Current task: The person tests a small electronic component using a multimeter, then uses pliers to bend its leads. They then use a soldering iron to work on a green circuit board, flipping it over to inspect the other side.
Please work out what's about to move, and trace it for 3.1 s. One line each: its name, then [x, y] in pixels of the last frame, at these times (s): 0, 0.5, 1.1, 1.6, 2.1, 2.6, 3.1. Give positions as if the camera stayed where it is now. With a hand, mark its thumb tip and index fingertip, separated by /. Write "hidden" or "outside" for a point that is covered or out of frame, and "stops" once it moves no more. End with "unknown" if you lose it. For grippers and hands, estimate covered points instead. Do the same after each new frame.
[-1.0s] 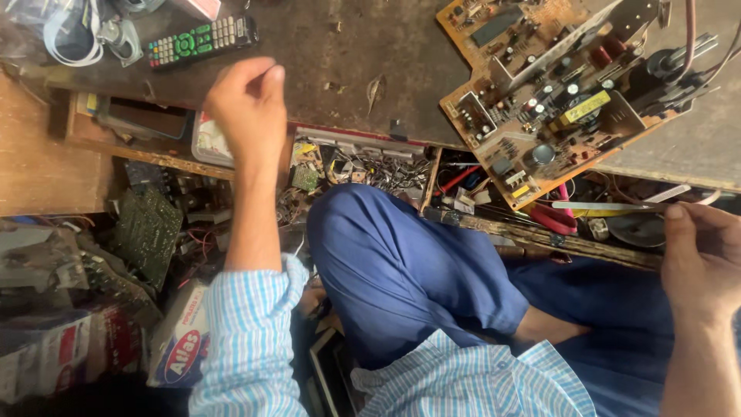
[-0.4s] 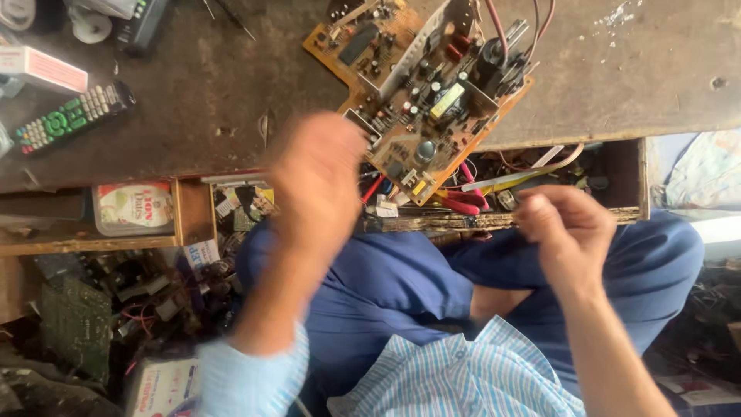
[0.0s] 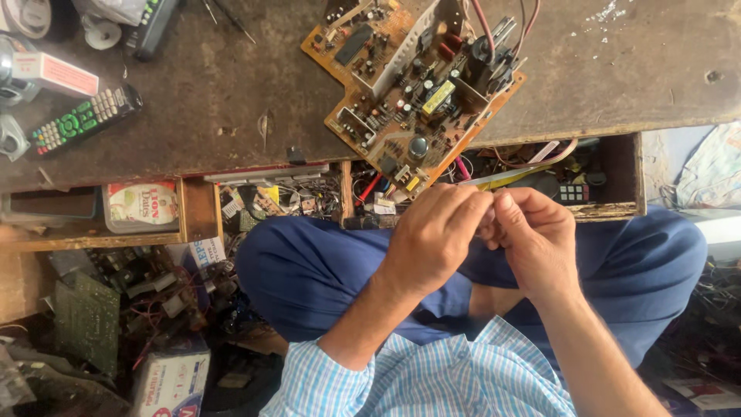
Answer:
small electronic component: [491, 204] [489, 200] [482, 199] [495, 195] [521, 212] [471, 259] [473, 276]
left hand: [479, 208]/[485, 192] [476, 206]/[479, 192] [471, 199]/[473, 191] [429, 183]/[431, 177] [266, 107]/[272, 100] [470, 257]/[469, 248] [469, 274]/[469, 270]
right hand: [502, 199]/[488, 202] [497, 199]/[483, 203] [493, 201]/[482, 202] [506, 203]/[504, 191] [523, 217]/[512, 212] [476, 257]/[466, 266] [484, 176]/[472, 159]

